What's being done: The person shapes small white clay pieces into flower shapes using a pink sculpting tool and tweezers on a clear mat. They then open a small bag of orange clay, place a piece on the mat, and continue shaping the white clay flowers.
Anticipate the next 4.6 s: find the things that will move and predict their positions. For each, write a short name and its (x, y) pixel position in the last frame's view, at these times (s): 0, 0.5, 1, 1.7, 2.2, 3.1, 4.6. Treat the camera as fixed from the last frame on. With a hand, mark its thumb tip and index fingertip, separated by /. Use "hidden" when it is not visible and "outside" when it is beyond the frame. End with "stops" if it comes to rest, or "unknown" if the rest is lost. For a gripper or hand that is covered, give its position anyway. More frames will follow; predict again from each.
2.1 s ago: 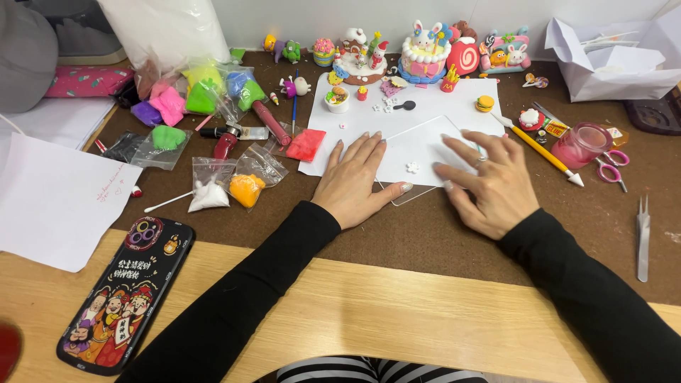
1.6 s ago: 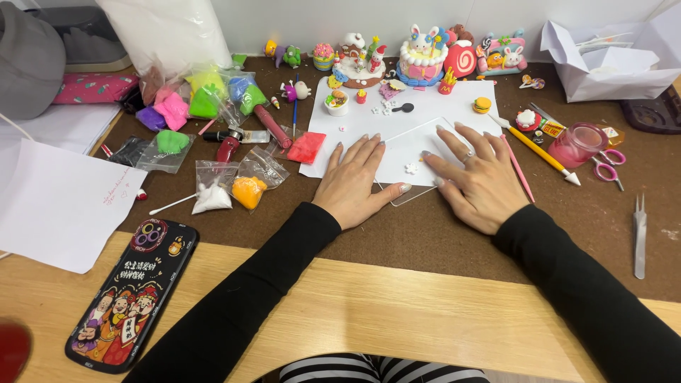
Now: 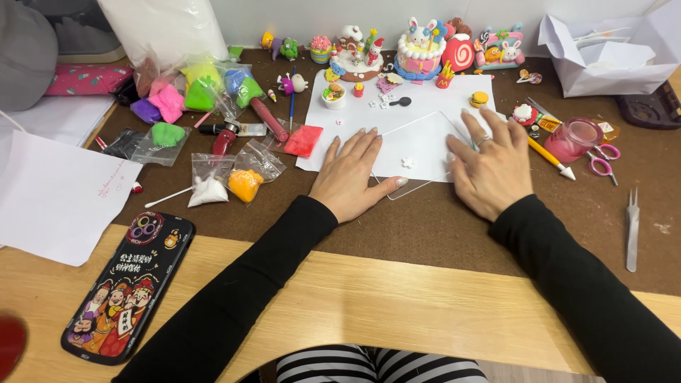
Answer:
metal tweezers: (632, 231) (632, 231) (632, 231) (632, 231) (639, 227) (492, 113) (451, 144)
tiny orange clay ball: hidden hidden (444, 151) (444, 151) (444, 151) (444, 151) (406, 163)
left hand: (400, 180)/(378, 142) (400, 180)/(378, 142) (401, 180)/(380, 137) (399, 180)/(380, 137) (399, 179)/(380, 139) (401, 180)/(379, 140) (400, 182)/(404, 158)
right hand: (452, 156)/(449, 142) (457, 163)/(451, 149) (495, 152)/(477, 134) (637, 126)/(636, 136) (627, 211)/(642, 221) (468, 120)/(462, 125) (424, 149)/(429, 148)

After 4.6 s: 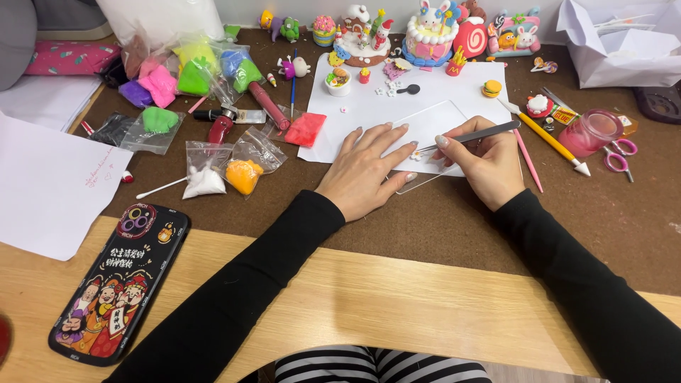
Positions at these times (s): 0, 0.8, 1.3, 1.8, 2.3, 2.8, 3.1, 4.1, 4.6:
metal tweezers: (470, 136) (475, 136) (463, 152) (450, 170) (455, 168) (449, 170) (459, 167) (462, 153) (450, 162)
right hand: (436, 139)/(440, 139) (444, 137)/(444, 139) (495, 112)/(474, 103) (434, 178)/(431, 171) (436, 173)/(433, 168) (431, 178)/(431, 174) (439, 173)/(436, 168) (433, 169)/(439, 149) (421, 178)/(422, 149)

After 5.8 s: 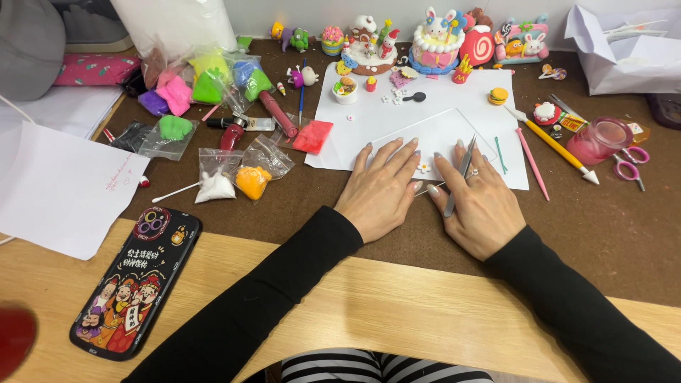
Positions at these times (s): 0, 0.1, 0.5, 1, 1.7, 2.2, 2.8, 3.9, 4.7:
metal tweezers: (461, 176) (455, 182) (456, 184) (453, 179) (451, 184) (455, 176) (457, 170) (437, 166) (433, 168)
right hand: (430, 189)/(437, 157) (424, 195)/(430, 162) (427, 194)/(436, 165) (425, 188)/(433, 162) (426, 194)/(434, 166) (426, 183)/(437, 154) (434, 180)/(430, 150) (453, 172)/(442, 164) (451, 175)/(435, 162)

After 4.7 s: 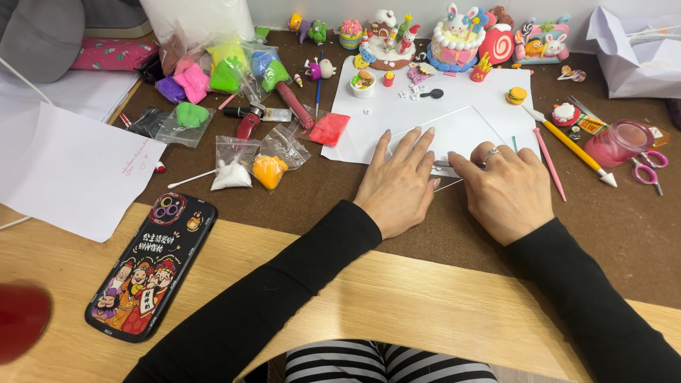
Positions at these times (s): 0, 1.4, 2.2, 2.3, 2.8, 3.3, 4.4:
metal tweezers: (449, 165) (497, 148) (528, 132) (535, 131) (511, 137) hidden hidden
white clay flower: (436, 167) (436, 167) (446, 167) (444, 163) (456, 136) (455, 139) (465, 148)
tiny orange clay ball: (438, 164) (438, 164) (446, 167) (445, 163) (456, 136) hidden (465, 147)
left hand: (436, 180)/(432, 157) (435, 182)/(432, 154) (443, 169)/(445, 162) (443, 165)/(446, 157) (457, 138)/(460, 119) (456, 140)/(459, 119) (457, 142)/(465, 123)
right hand: (467, 172)/(451, 159) (498, 136)/(492, 141) (540, 120)/(523, 127) (557, 113)/(528, 125) (510, 147)/(510, 128) (466, 158)/(475, 122) (464, 156)/(468, 135)

